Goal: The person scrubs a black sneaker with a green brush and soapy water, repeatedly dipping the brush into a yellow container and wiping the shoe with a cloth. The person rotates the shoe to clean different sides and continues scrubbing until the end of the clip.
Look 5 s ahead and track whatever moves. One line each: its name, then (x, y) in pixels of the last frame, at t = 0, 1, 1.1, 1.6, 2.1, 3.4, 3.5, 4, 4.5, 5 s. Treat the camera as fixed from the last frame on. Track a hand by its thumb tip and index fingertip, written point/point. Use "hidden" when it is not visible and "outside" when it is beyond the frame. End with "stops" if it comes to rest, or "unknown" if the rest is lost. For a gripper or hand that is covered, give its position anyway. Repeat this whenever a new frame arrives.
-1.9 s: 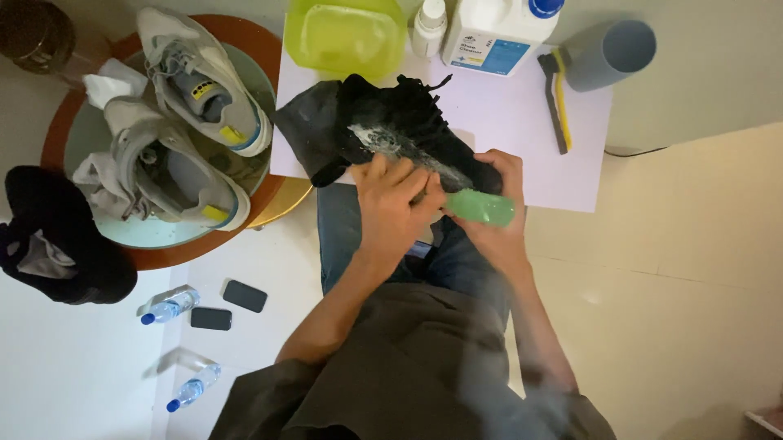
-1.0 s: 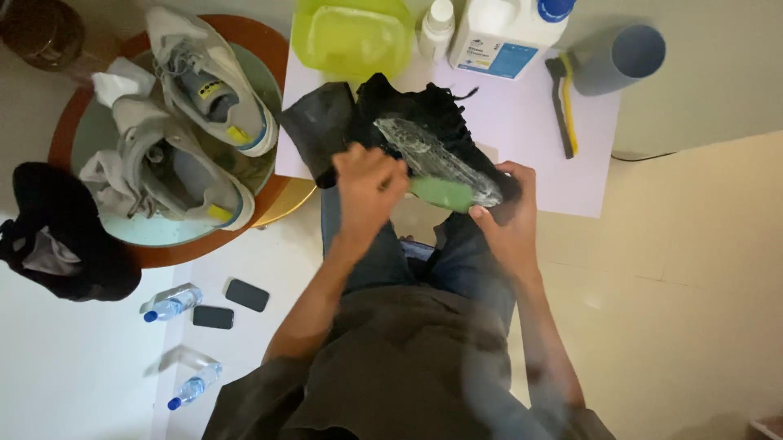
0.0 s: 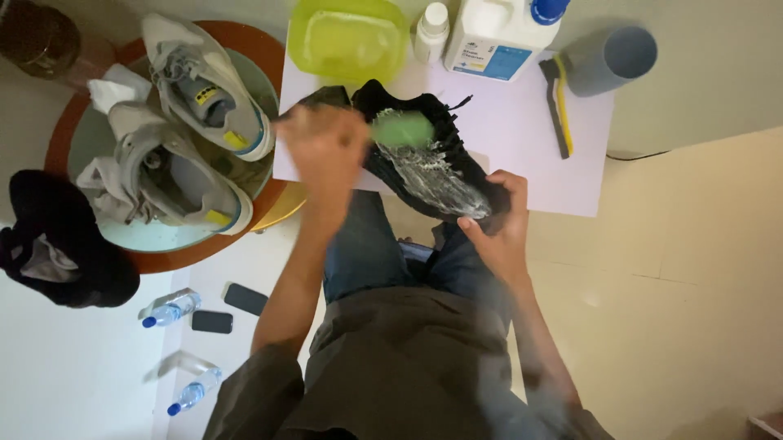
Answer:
green scrub brush: (391, 130) (405, 155) (384, 124) (396, 136) (395, 134) (393, 151) (418, 179) (394, 154) (426, 176) (417, 181)
left hand: (367, 116)/(361, 139) (366, 119)/(357, 143) (350, 104)/(344, 125) (360, 98)/(351, 127) (364, 93)/(350, 126) (372, 138)/(363, 160) (390, 150)/(375, 172) (363, 143)/(355, 168) (403, 168)/(391, 193) (390, 161)/(376, 185)
right hand: (460, 213)/(494, 177) (459, 215)/(493, 179) (460, 216)/(494, 179) (457, 220)/(492, 185) (454, 221)/(491, 185) (461, 218)/(497, 182) (459, 220)/(494, 184) (456, 220)/(492, 185) (453, 211)/(492, 178) (442, 212)/(484, 175)

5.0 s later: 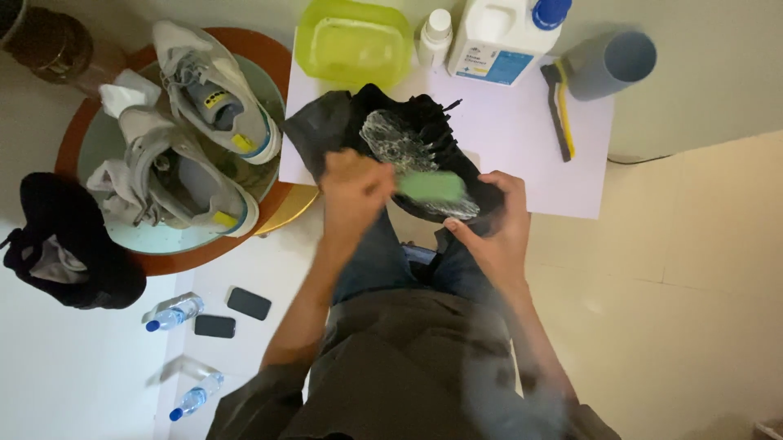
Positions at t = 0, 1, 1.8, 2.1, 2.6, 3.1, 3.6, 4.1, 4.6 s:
green scrub brush: (420, 186) (369, 175) (458, 209) (369, 169) (380, 153) (388, 159) (400, 160) (422, 186) (382, 118)
left hand: (393, 167)/(380, 190) (344, 159)/(338, 189) (426, 172)/(403, 199) (344, 151)/(332, 181) (357, 141)/(346, 171) (351, 148)/(345, 183) (384, 158)/(352, 180) (410, 178)/(373, 194) (375, 125)/(345, 150)
right hand: (444, 216)/(485, 180) (443, 211)/(486, 169) (441, 211)/(485, 175) (448, 216)/(492, 176) (447, 216)/(489, 176) (450, 210)/(488, 168) (449, 212)/(483, 170) (452, 211)/(483, 173) (462, 208)/(490, 178)

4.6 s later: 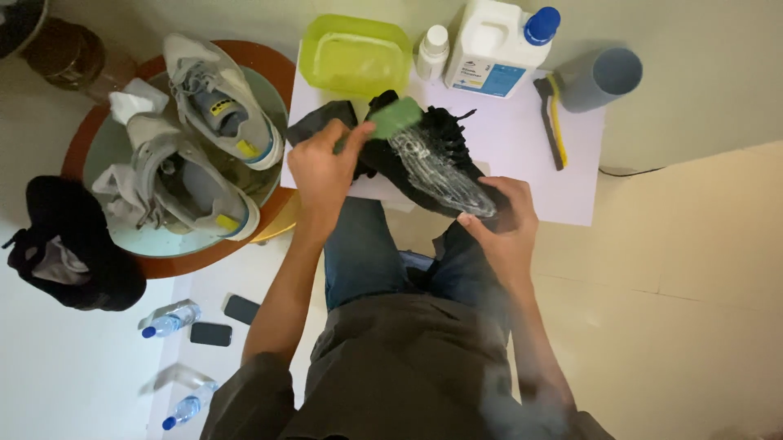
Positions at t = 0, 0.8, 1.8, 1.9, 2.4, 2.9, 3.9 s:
green scrub brush: (384, 123) (408, 143) (400, 154) (383, 132) (421, 186) (342, 51) (322, 58)
black sneaker: (433, 161) (432, 167) (428, 172) (432, 170) (436, 181) (444, 168) (446, 163)
left hand: (378, 130)/(348, 154) (394, 128)/(362, 157) (382, 133)/(356, 160) (373, 131)/(355, 157) (396, 175)/(377, 196) (329, 66)/(319, 58) (331, 75)/(298, 41)
right hand: (461, 211)/(487, 182) (452, 218)/(477, 190) (450, 231)/(474, 200) (450, 231)/(476, 200) (459, 236)/(483, 203) (495, 221)/(505, 188) (496, 217)/(504, 185)

